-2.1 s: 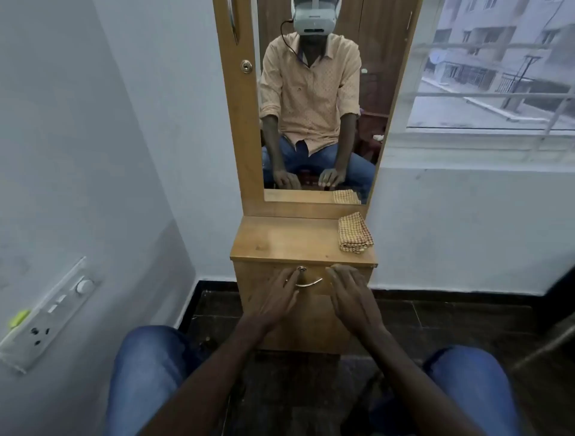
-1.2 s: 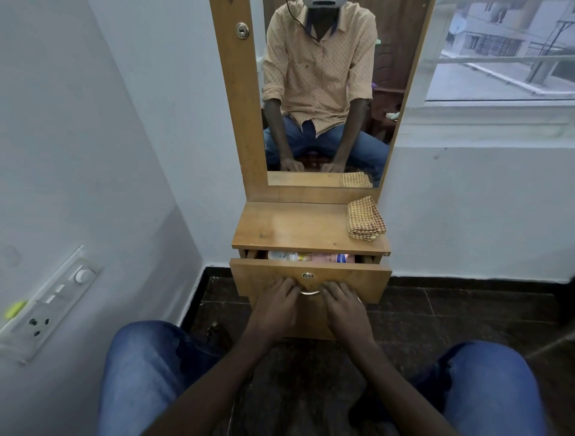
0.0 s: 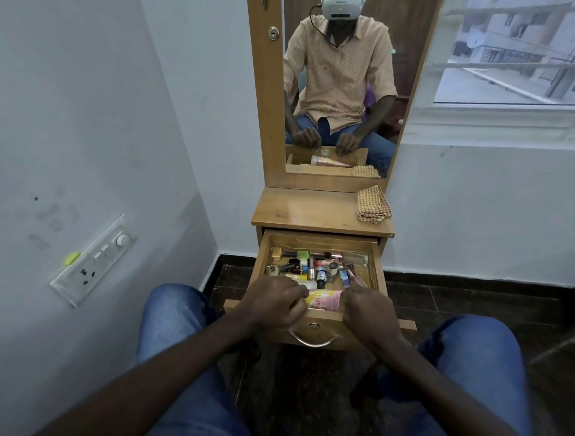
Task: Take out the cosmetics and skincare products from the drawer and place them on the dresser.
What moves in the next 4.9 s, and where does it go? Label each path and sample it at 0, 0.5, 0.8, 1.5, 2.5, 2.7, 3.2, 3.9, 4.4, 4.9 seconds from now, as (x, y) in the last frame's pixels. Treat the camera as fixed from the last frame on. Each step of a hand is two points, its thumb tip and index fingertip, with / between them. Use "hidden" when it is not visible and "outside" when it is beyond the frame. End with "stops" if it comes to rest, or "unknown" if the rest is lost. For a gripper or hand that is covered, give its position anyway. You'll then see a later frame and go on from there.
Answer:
orange nail polish bottle: (279, 253) hidden hidden hidden (281, 214) (274, 195) (271, 195) (273, 190) (273, 184) (274, 182)
green nail polish bottle: (303, 259) (303, 259) (303, 259) (298, 242) (292, 235) (292, 216) (287, 192) (285, 183) stops
left hand: (302, 298)/(306, 295) (283, 253)/(287, 253) (287, 256)/(291, 250) (290, 255)/(292, 244) (280, 207)/(282, 203) (273, 191)/(271, 184) (268, 192)/(269, 184) (269, 193)/(268, 186) (269, 187)/(267, 180) (269, 187)/(264, 180)
right hand: (340, 306)/(345, 307) (337, 259)/(333, 265) (321, 246)/(319, 248) (315, 254)/(313, 248) (302, 248)/(305, 243) (300, 226)/(305, 220) (289, 200)/(294, 195) (287, 192)/(287, 183) (287, 188)/(288, 178) (289, 189)/(293, 177)

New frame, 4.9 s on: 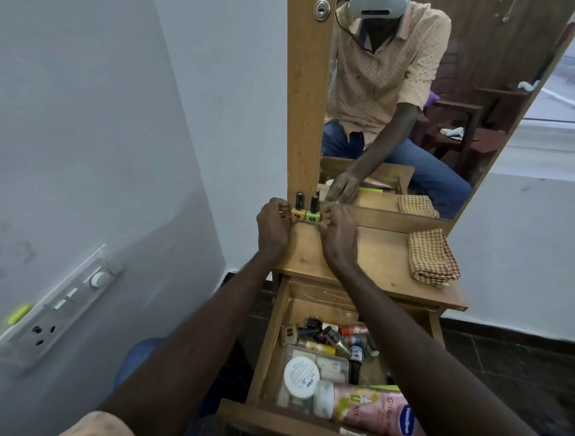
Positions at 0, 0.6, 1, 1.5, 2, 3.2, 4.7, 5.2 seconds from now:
beige nail polish with black cap: (293, 334) hidden hidden hidden (294, 238) (299, 216) stops
dark nail polish with white cap: (319, 325) (319, 325) (319, 325) (318, 321) (324, 254) (315, 220) stops
left hand: (293, 217)/(286, 207) (294, 329)/(295, 327) (303, 334)/(298, 326) (308, 328)/(305, 314) (301, 244)/(292, 240) (301, 226)/(292, 214) (310, 337)/(311, 328) (307, 330)/(311, 315)
right hand: (318, 224)/(325, 208) (343, 311)/(332, 312) (341, 324)/(329, 315) (331, 323)/(326, 315) (329, 249)/(335, 239) (315, 229)/(317, 218) (346, 336)/(333, 322) (344, 343)/(333, 323)

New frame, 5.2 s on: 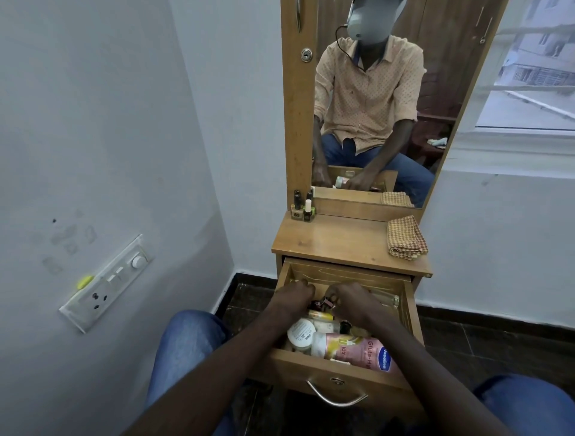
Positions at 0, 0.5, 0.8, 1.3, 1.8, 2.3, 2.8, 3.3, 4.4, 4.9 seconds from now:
dark red nail polish bottle: (315, 305) (306, 297) (305, 280) (303, 250) (298, 219) stops
round white cream jar: (302, 333) (302, 333) (302, 333) (302, 333) (302, 333) (302, 333) (302, 333) (302, 333) (306, 328) (304, 319)
brown nail polish with silver cap: (329, 303) (333, 306) (335, 307) (339, 310) stops
left hand: (305, 300)/(309, 289) (300, 295)/(311, 286) (307, 294)/(314, 287) (308, 253)/(306, 243) (297, 223)/(293, 209) (293, 223)/(293, 214) (292, 223)/(288, 216) (298, 324)/(308, 307) (304, 321)/(297, 313) (302, 312)/(290, 300)
right hand: (336, 309)/(327, 295) (338, 306)/(332, 291) (335, 306)/(330, 291) (315, 260)/(317, 250) (303, 229)/(304, 225) (303, 223)/(306, 219) (308, 227)/(308, 224) (346, 312)/(338, 318) (333, 326)/(342, 319) (332, 321)/(338, 320)

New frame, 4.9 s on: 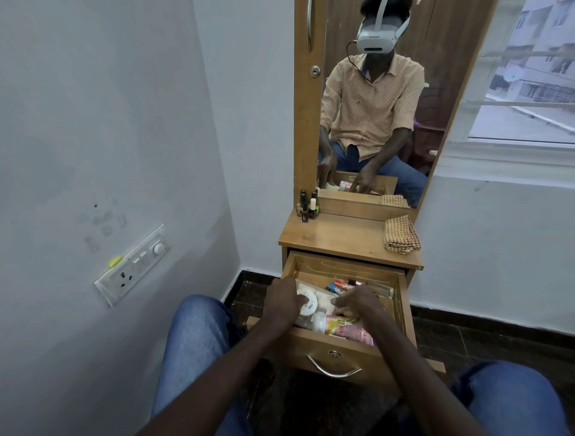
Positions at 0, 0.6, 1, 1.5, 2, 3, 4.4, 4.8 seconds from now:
round white cream jar: (306, 302) (301, 275) (299, 238) (295, 228) stops
flat clear plastic box: (317, 304) (313, 280) (311, 245) (307, 235) (309, 232) (305, 229) stops
left hand: (305, 295)/(295, 285) (301, 270)/(288, 258) (297, 232)/(288, 229) (292, 221)/(284, 221) (295, 217)/(287, 217) (318, 277)/(321, 272) (335, 277)/(334, 276) (328, 273)/(322, 270)
right hand: (332, 306)/(337, 305) (332, 280)/(332, 274) (329, 244)/(334, 234) (322, 233)/(328, 225) (323, 230)/(328, 222) (360, 278)/(354, 281) (364, 281)/(362, 277) (350, 285)/(347, 280)

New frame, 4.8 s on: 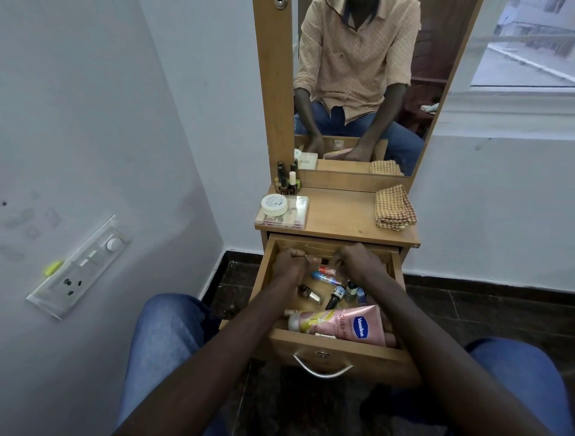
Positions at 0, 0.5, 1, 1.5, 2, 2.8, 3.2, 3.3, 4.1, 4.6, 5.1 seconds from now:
red-capped lip balm tube: (329, 271) (331, 266) (323, 251) (336, 206) (318, 188) stops
blue lip balm tube: (326, 279) (326, 279) (326, 279) (330, 278) (331, 222) (329, 194) (319, 192) stops
left hand: (314, 258)/(307, 254) (305, 268)/(300, 265) (311, 273)/(312, 265) (320, 280)/(326, 268) (311, 229)/(325, 210) (319, 195)/(323, 189) (316, 215)/(324, 198) (315, 223)/(327, 206) (297, 274)/(301, 267) (299, 281)/(303, 275) (307, 308)/(306, 299)
right hand: (339, 269)/(335, 263) (339, 269)/(335, 261) (329, 257)/(326, 247) (341, 208)/(341, 203) (329, 190)/(328, 189) (334, 197)/(335, 191) (332, 195)/(331, 193) (332, 194)/(332, 192) (374, 241)/(366, 238) (369, 274)/(356, 270) (352, 264)/(341, 261)

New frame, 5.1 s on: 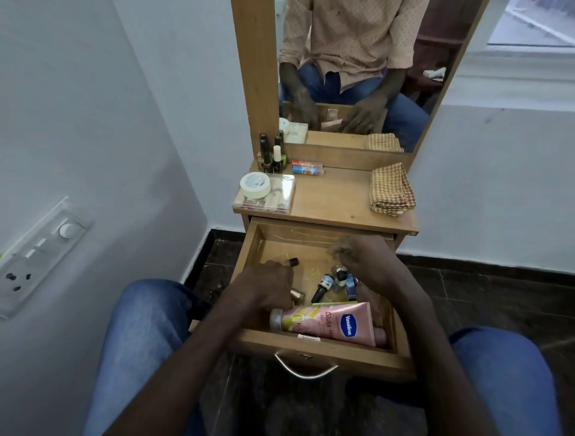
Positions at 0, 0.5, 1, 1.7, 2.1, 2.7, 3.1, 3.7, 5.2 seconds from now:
yellow lip balm tube: (283, 303) (287, 302) (293, 295) (308, 223) (324, 181) (316, 174) stops
peach bottle with black cap: (288, 263) (288, 263) (291, 261) (339, 201) (335, 189) (317, 182) (314, 181) (309, 185) (309, 185)
brown nail polish with silver cap: (296, 295) (296, 295) (296, 295) (296, 295) (296, 295) (296, 295) (296, 295) (292, 290) (294, 257)
left hand: (290, 301)/(289, 291) (278, 296)/(286, 286) (287, 293)/(287, 274) (294, 229)/(301, 218) (312, 182)/(318, 175) (301, 174)/(306, 169) (296, 193)/(309, 181) (283, 292)/(286, 282) (295, 271)/(299, 256)
right hand: (341, 254)/(329, 249) (359, 258)/(349, 252) (312, 258)/(298, 251) (348, 208)/(344, 200) (349, 189)/(342, 184) (327, 182)/(325, 181) (325, 181)/(326, 167) (362, 279)/(351, 278) (350, 264)/(346, 256)

